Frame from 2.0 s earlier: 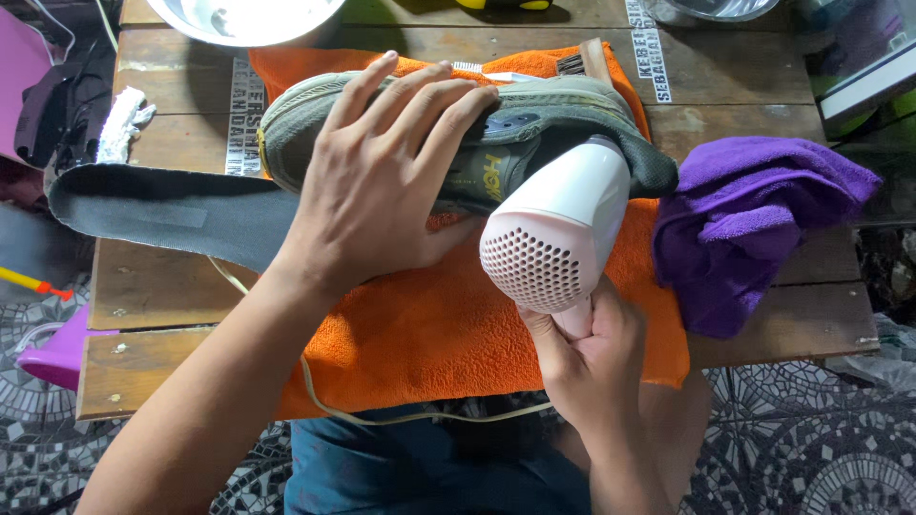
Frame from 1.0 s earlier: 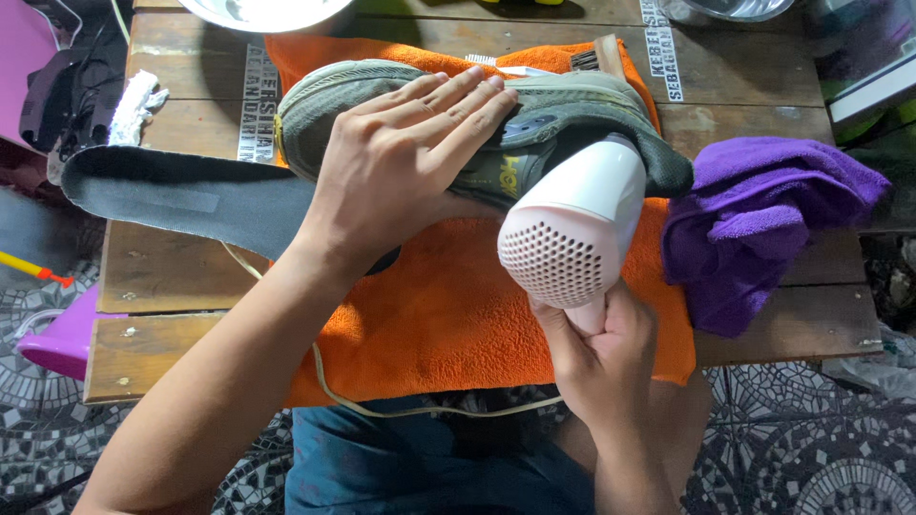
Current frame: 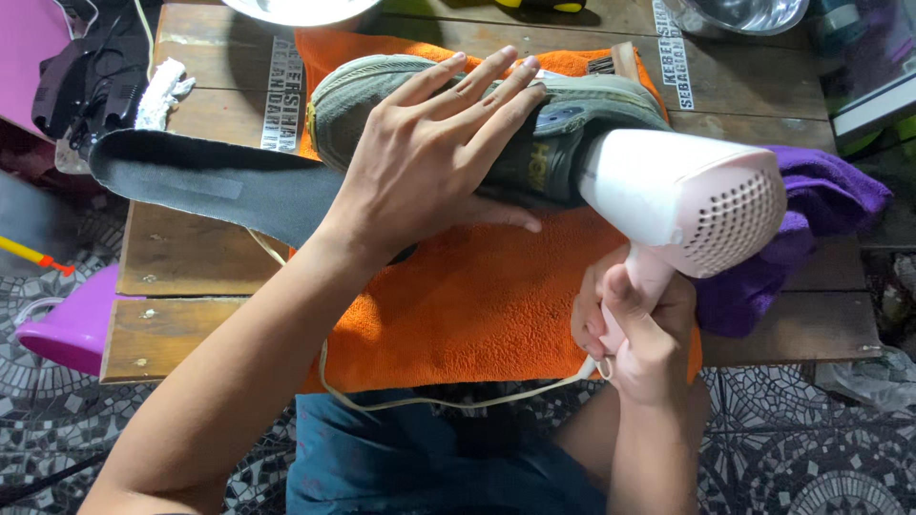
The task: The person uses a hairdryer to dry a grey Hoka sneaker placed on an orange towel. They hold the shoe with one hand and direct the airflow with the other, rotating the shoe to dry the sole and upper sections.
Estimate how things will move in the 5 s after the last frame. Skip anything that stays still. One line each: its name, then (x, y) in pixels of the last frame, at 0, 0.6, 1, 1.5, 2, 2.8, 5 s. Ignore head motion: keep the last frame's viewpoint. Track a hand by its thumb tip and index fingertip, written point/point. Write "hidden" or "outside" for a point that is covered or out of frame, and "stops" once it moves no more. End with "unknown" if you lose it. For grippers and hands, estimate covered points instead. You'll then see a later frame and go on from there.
white and pink hairdryer: (680, 200) (672, 180) (675, 181) (681, 179) (737, 207) (707, 178) hidden
grey Hoka sneaker: (490, 129) (488, 134) (490, 134) (493, 138) (494, 135) (498, 118) (490, 59)
left hand: (554, 226)/(538, 86) (562, 244)/(584, 73) (560, 234)/(593, 88) (570, 218)/(590, 102) (569, 218)/(583, 99) (524, 179)/(561, 67) (445, 144)/(441, 40)
right hand: (610, 274)/(607, 301) (666, 268)/(631, 306) (682, 265)/(639, 308) (667, 257)/(633, 300) (714, 302)/(668, 336) (644, 265)/(622, 283) unknown

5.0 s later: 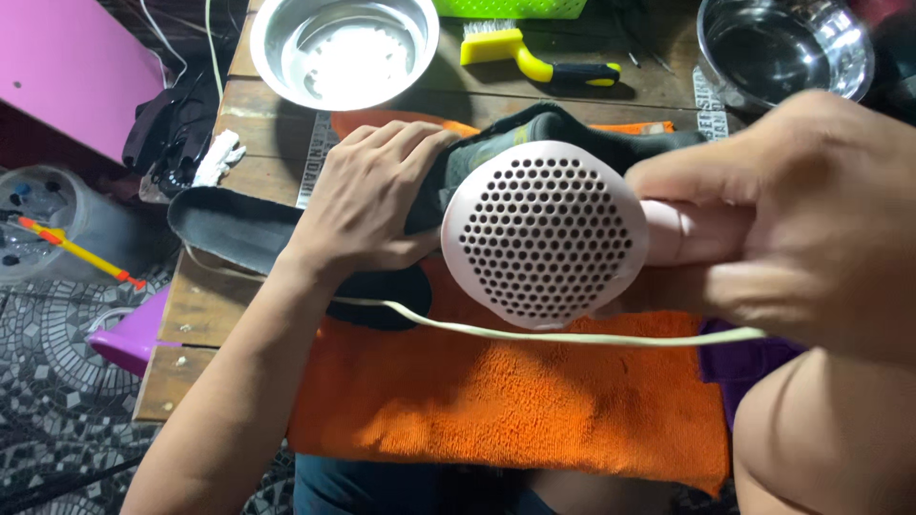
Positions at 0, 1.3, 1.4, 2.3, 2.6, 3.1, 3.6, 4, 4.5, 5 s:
white and pink hairdryer: hidden (546, 278) (549, 266) (543, 306) (510, 343) (528, 297) (525, 316) (520, 294) (526, 245) (533, 190)
grey Hoka sneaker: (508, 154) (531, 167) (530, 162) (520, 184) (523, 184) (521, 184) (522, 186) (522, 181) (521, 167) (509, 195)
left hand: (459, 232)/(461, 136) (482, 185)/(473, 172) (483, 187)/(477, 166) (515, 232)/(490, 101) (534, 249)/(492, 122) (524, 230)/(495, 124) (534, 232)/(506, 118) (495, 201)/(513, 112) (510, 209)/(527, 117) (534, 244)/(524, 130)

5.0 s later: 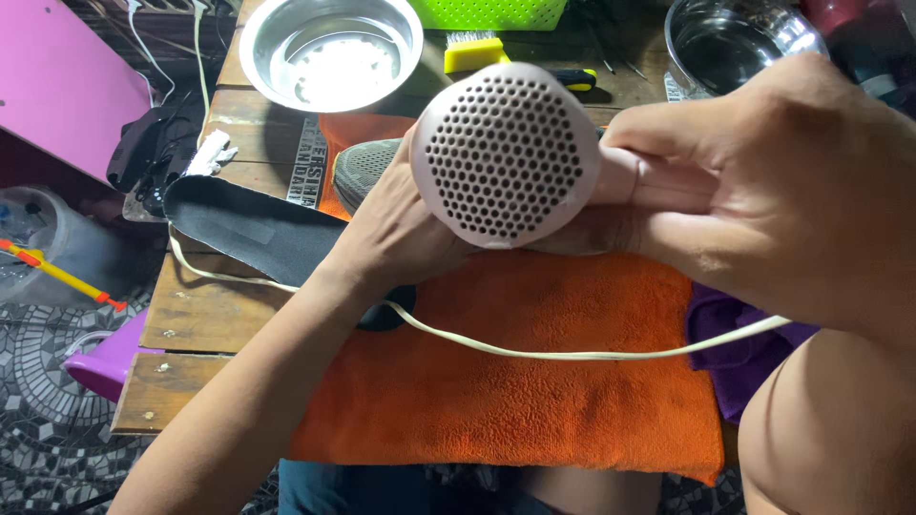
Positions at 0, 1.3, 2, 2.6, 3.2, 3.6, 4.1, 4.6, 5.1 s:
white and pink hairdryer: (515, 157) (684, 76) (653, 89) (649, 76) (656, 61) (644, 72) (620, 107) (649, 101) (638, 116)
grey Hoka sneaker: (494, 179) (509, 188) (505, 187) (504, 185) (504, 185) (501, 183) (502, 188) (502, 196) (499, 199)
left hand: (520, 226)/(506, 115) (500, 199)/(497, 161) (491, 207)/(460, 180) (493, 206)/(461, 181) (493, 209)/(461, 181) (499, 221)/(469, 188) (520, 228)/(479, 221) (520, 225)/(515, 192) (528, 252)/(521, 153)
right hand: (558, 245)/(649, 228) (687, 143)/(748, 180) (665, 150)/(710, 176) (658, 151)/(668, 119) (675, 96)/(700, 96) (650, 121)/(708, 158) (641, 159)/(727, 210) (650, 196)/(694, 209) (653, 203)/(673, 204)

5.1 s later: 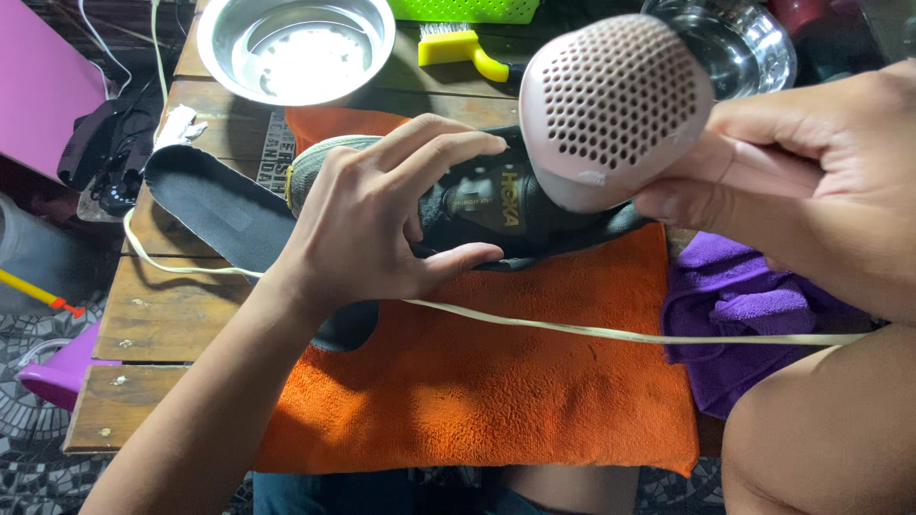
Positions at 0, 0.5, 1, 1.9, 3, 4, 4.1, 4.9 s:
white and pink hairdryer: (615, 112) (577, 105) (587, 114) (829, 315) (729, 271) (731, 267) (733, 265) (721, 268)
grey Hoka sneaker: (475, 197) (475, 196) (473, 190) (458, 186) (466, 197) (466, 197) (466, 197) (460, 184)
left hand: (506, 252)/(497, 149) (505, 249)/(493, 139) (485, 185)/(478, 116) (467, 207)/(461, 166) (385, 249)/(373, 249) (216, 505)/(214, 506) (255, 481)/(238, 478) (433, 256)/(387, 143)
right hand: (631, 200)/(650, 201) (614, 174)/(592, 176) (591, 222)/(606, 198) (704, 364)/(744, 314) (651, 297)/(629, 344) (647, 307)/(631, 332) (643, 302)/(630, 329) (642, 302)/(629, 341)

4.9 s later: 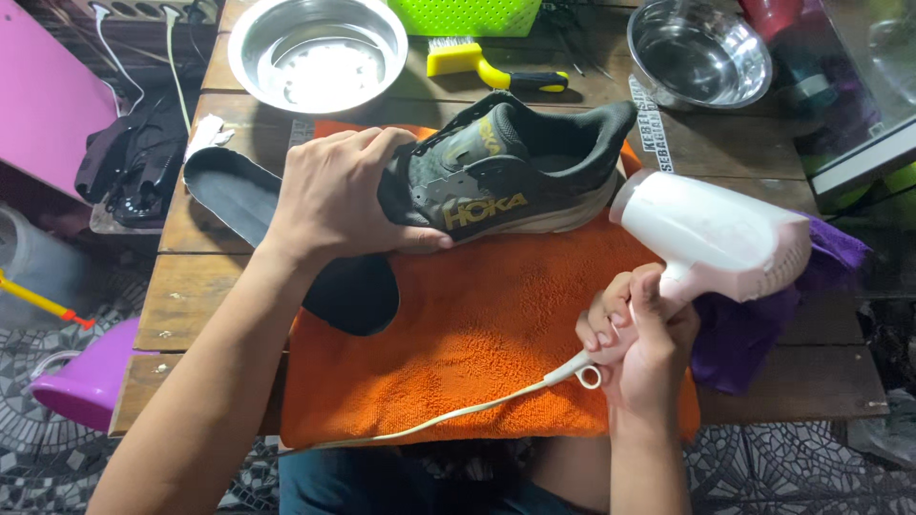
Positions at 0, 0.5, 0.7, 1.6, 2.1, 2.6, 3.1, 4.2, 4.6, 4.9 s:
white and pink hairdryer: (711, 240) (699, 232) (692, 233) (584, 251) (587, 253) (599, 242) (572, 247) (505, 269) (515, 276) (528, 300)
grey Hoka sneaker: (475, 179) (474, 181) (470, 180) (464, 181) (465, 185) (463, 182) (458, 181) (456, 185) stops
left hand: (451, 245)/(408, 144) (445, 225)/(402, 158) (440, 217)/(409, 148) (436, 204)/(408, 151) (467, 200)/(421, 135) (470, 193)/(422, 148) (463, 187)/(421, 138) (415, 244)/(395, 141) (414, 214)/(410, 157) (428, 214)/(417, 142)
right hand: (644, 274)/(633, 313) (642, 259)/(626, 304) (640, 258)/(624, 298) (512, 300)/(505, 326) (512, 303)/(523, 327) (521, 297)/(533, 323) (515, 306)/(524, 333) (469, 335)/(504, 361) (480, 345)/(496, 360) (497, 370)/(504, 383)

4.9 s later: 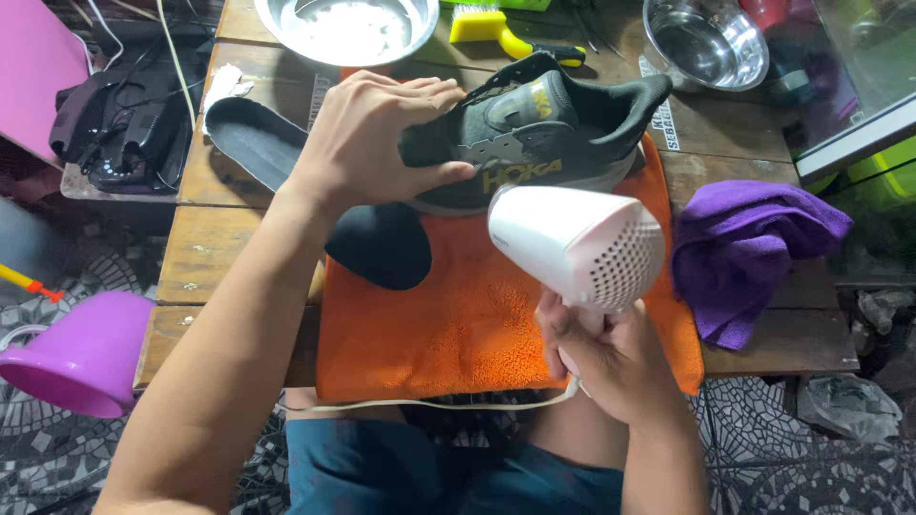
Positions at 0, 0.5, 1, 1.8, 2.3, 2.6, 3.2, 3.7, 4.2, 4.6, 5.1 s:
white and pink hairdryer: (577, 246) (572, 257) (553, 263) (533, 371) (494, 367) (512, 369) (535, 371) (608, 337) (623, 245) (520, 252) (549, 245)
grey Hoka sneaker: (510, 140) (518, 149) (541, 159) (632, 161) (632, 161) (632, 161) (632, 161) (632, 161) (526, 157) (523, 146) (525, 145)
left hand: (473, 167)/(463, 95) (527, 101)/(559, 109) (543, 91)/(586, 97) outside/(631, 352) (681, 506)/(599, 347) outside/(627, 349) (703, 495)/(651, 360) (783, 399)/(741, 314) (477, 190)/(475, 103) (462, 182)/(472, 105) (464, 170)/(466, 115)
right hand: (549, 309)/(547, 326) (539, 327)/(549, 335) (544, 344)/(553, 328) (547, 442)/(520, 399) (538, 449)/(495, 401) (538, 439)/(517, 397) (548, 438)/(513, 398) (519, 389)/(507, 370) (570, 330)/(572, 368) (497, 341)/(509, 355) (509, 344)/(538, 377)

